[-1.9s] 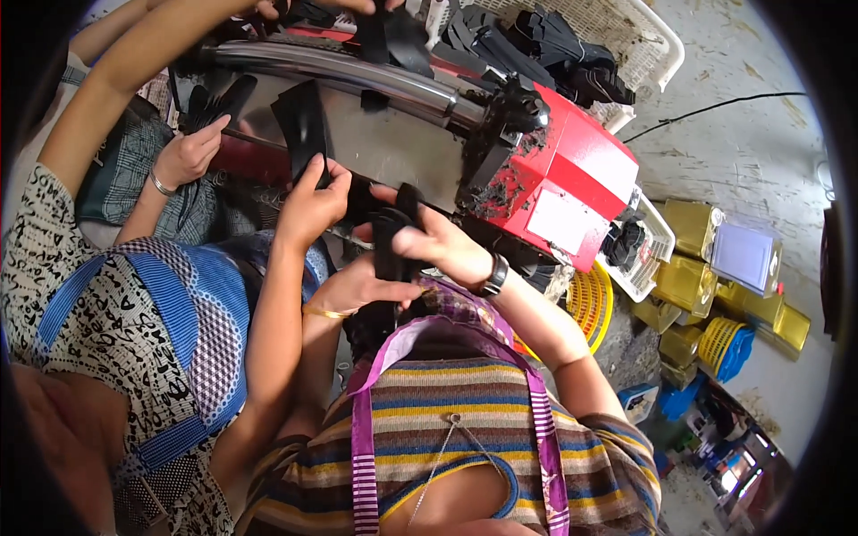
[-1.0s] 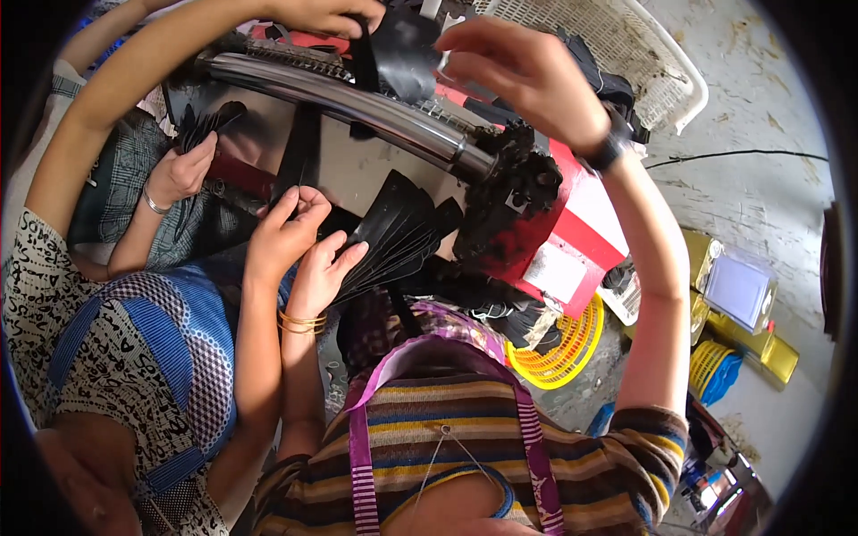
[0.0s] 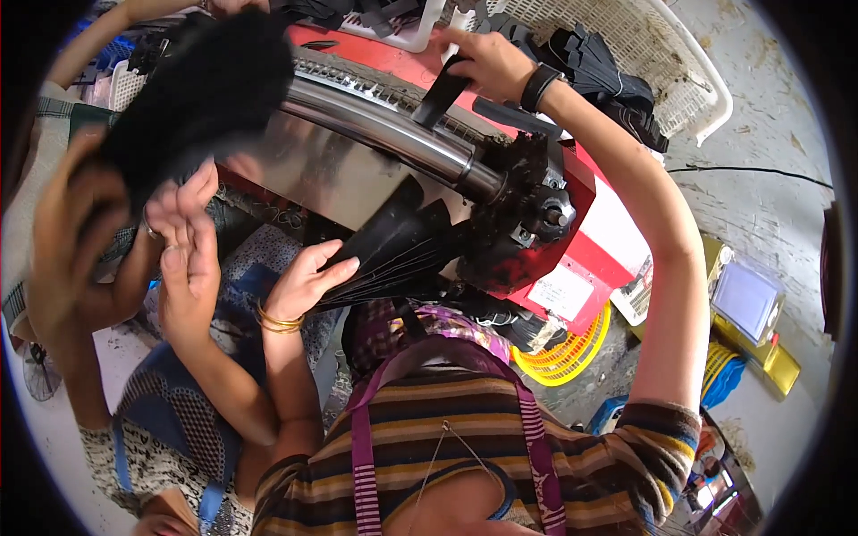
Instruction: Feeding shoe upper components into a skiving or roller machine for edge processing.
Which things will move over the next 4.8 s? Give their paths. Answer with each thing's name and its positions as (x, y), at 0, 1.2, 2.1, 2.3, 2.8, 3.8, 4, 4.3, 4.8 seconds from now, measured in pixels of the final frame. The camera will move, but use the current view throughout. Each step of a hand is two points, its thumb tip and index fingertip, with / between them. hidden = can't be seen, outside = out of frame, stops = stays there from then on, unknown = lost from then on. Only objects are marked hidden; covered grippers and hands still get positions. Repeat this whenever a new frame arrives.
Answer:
bunch of black strips: (395, 248) (400, 258) (401, 261) (410, 263) (404, 260) (390, 255) (394, 253) (392, 260) (381, 263)
bunch of dark grey strips: (442, 91) (457, 95) (429, 94) (438, 120) (467, 92) (623, 240) stops
black adjustment knob: (550, 212) (550, 212) (550, 212) (550, 212) (550, 212) (550, 212) (545, 209) (552, 183) (563, 192)
left hand: (357, 261)/(357, 264) (369, 269)/(342, 284) (372, 248)/(346, 270) (378, 262)/(371, 269) (376, 241)/(360, 264) (358, 273)/(355, 273) (363, 263)/(358, 265) (358, 265)/(354, 267) (353, 255)/(346, 256)
right hand: (453, 72)/(444, 62) (475, 63)/(471, 56) (465, 76)/(456, 71) (442, 122)/(440, 110) (475, 85)/(464, 76) (590, 283)/(613, 247) (508, 219)/(572, 197) (534, 195)/(571, 179) (352, 113)/(419, 107)

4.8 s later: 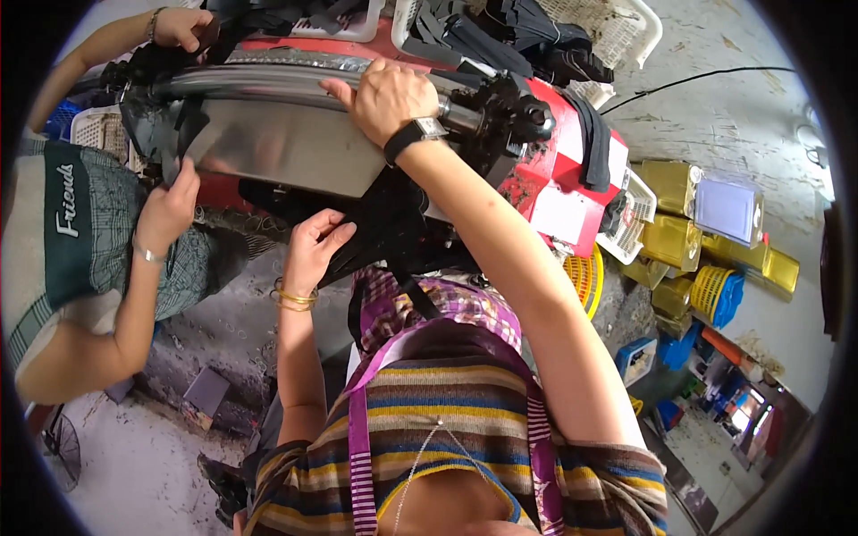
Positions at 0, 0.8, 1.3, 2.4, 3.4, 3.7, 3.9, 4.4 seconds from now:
bunch of black strips: (379, 228) (389, 214) (386, 223) (369, 213) (390, 200) (390, 193) (390, 208) (385, 194)
black adjustment knob: (531, 119) (512, 115) (534, 111) stops
left hand: (351, 226)/(344, 231) (357, 221)/(354, 220) (354, 225)/(350, 224) (352, 197)/(325, 213) (375, 188)/(343, 204) (372, 201)/(351, 220) (368, 199)/(341, 226) (367, 199)/(354, 224)
right hand: (328, 89)/(385, 77) (531, 124)/(527, 104) (321, 76)/(362, 51) (406, 39)/(409, 31) (416, 56)/(413, 57) (415, 70)/(411, 66) (426, 49)/(420, 48) (422, 44)/(418, 36)

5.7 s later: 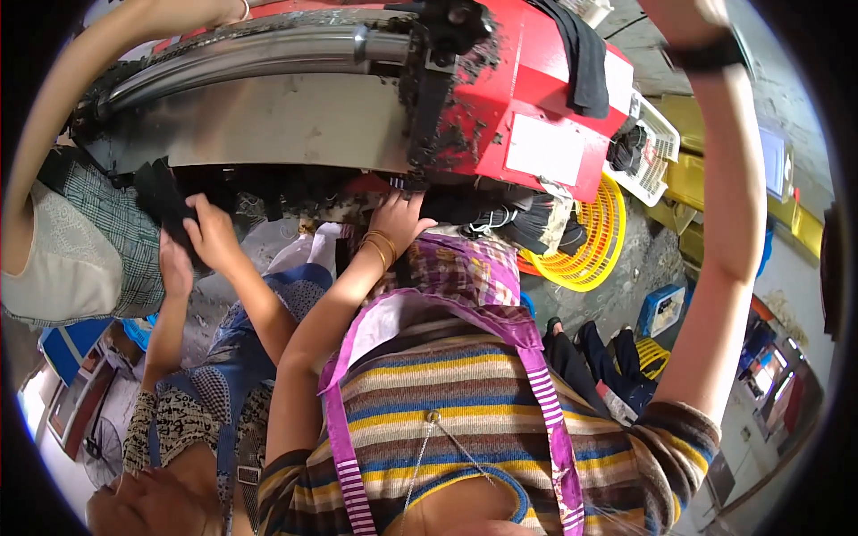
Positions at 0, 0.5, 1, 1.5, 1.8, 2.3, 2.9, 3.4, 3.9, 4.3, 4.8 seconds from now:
bunch of black strips: (449, 205) (449, 201) (390, 213) (326, 169) (316, 153) (336, 140) (348, 161) (347, 193) (344, 201) (351, 199) (342, 190)
left hand: (432, 223)/(423, 191) (425, 210)/(436, 195) (400, 256)/(413, 222) (320, 185)/(334, 187) (310, 165)/(321, 153) (316, 148)/(311, 155) (327, 149)/(309, 181) (326, 185)/(311, 216) (326, 178)/(306, 207) (323, 200)/(325, 203) (319, 183)/(303, 202)
right hand: outside (569, 187)/(579, 150) (367, 220)/(350, 184) (285, 103)/(309, 50) (253, 44)/(318, 20) outside (365, 50)/(360, 42) (276, 29)/(306, 19) (306, 34)/(337, 44) (319, 21)/(340, 24) (220, 23)/outside

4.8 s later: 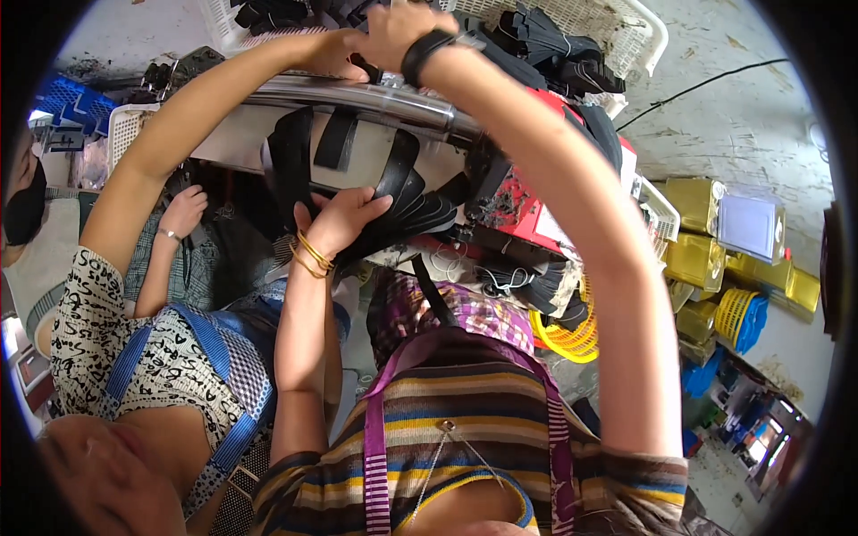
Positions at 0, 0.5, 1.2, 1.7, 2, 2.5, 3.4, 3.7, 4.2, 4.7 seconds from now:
bunch of black strips: (405, 212) (413, 215) (411, 229) (413, 199) (418, 200) (418, 214) (420, 219) (423, 210) (424, 198) (422, 196)
bunch of dark grey strips: hidden hidden hidden (443, 75) hidden hidden hidden (437, 95) (434, 88) (431, 81)
left hand: (389, 199)/(367, 214) (400, 198)/(378, 220) (397, 201)/(373, 227) (406, 195)/(409, 195) (406, 193)/(406, 201) (403, 194)/(388, 216) (412, 189)/(386, 215) (414, 192)/(401, 212) (414, 182)/(409, 207) (417, 183)/(412, 208)
right hand: (358, 37)/(379, 24) (463, 75)/(462, 68) (455, 94)/(450, 88) (448, 45)/(448, 41) (469, 34)/(456, 28) (419, 92)/(422, 78) (436, 81)/(433, 73) (435, 92)/(433, 87) (458, 53)/(445, 47) (447, 58)/(444, 49)

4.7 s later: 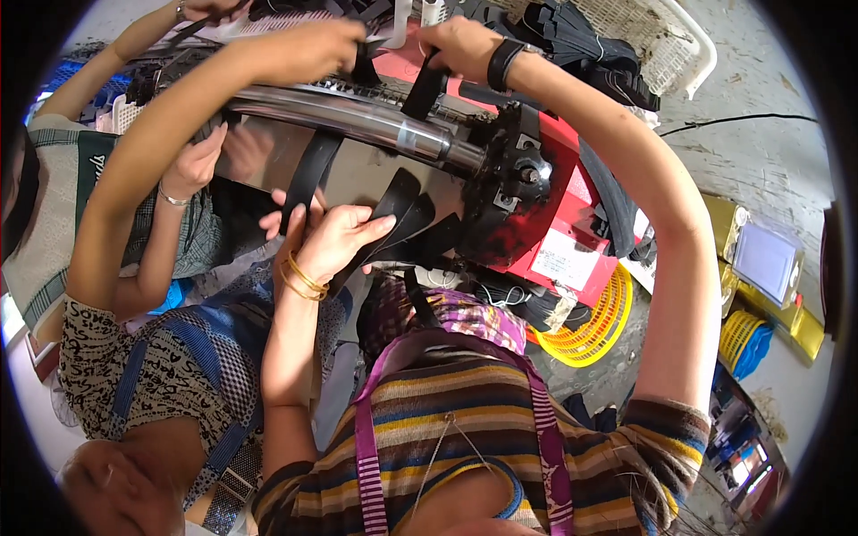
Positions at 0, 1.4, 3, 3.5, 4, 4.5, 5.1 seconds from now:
bunch of dark grey strips: (428, 87) (435, 99) (441, 63) (625, 189) (617, 192) stops
single black strip: hidden hidden hidden hidden hidden (409, 303) (417, 159)
left hand: (399, 211)/(393, 236) (396, 235)/(398, 217) (477, 148)/(483, 121) (479, 98)/(471, 72) (438, 261)/(440, 256) (419, 289)/(409, 283) (395, 165)/(393, 178)
right hand: (444, 62)/(441, 52) (435, 84)/(434, 74) (465, 37)/(461, 23) (632, 256)/(630, 234) (617, 277)/(648, 260) (627, 205)/(632, 187) (446, 110)/(449, 109)

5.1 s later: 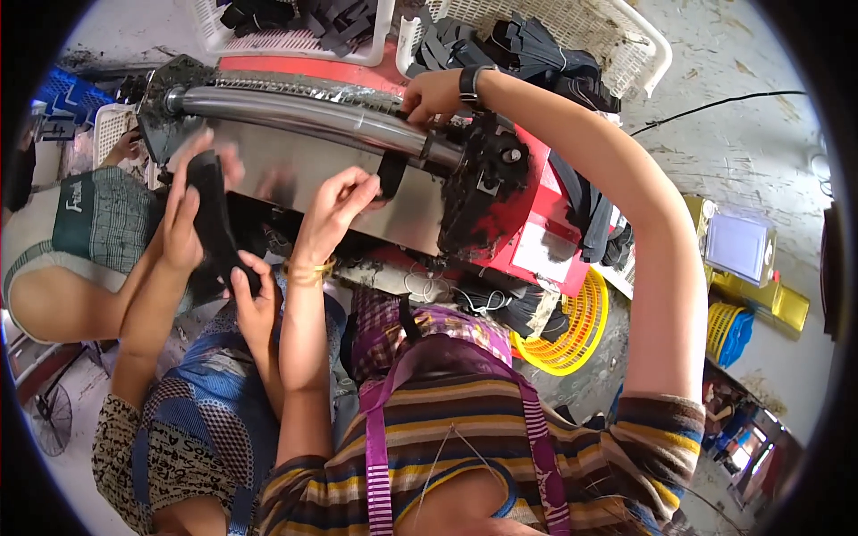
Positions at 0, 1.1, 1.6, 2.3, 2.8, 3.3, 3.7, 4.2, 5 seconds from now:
tied bundle of dark strips: (534, 51) (534, 51) (534, 51) (534, 51) (534, 51) (534, 51) (538, 43) (593, 31) (723, 304)
left hand: (370, 181)/(369, 195) (615, 388)/(653, 325) (645, 431)/(667, 377) (538, 402)/(563, 378) (491, 331)/(509, 291) (578, 120)/(558, 115) (488, 109)/(489, 105) (498, 66)/(498, 53) unknown
right hand: (415, 126)/(417, 125) (633, 392)/(600, 282) (639, 444)/(661, 396) (611, 94)/(607, 82) (488, 111)/(499, 75) (508, 116)/(513, 103) (542, 84)/(548, 71) (585, 79)/(568, 57) (710, 290)/(679, 243)

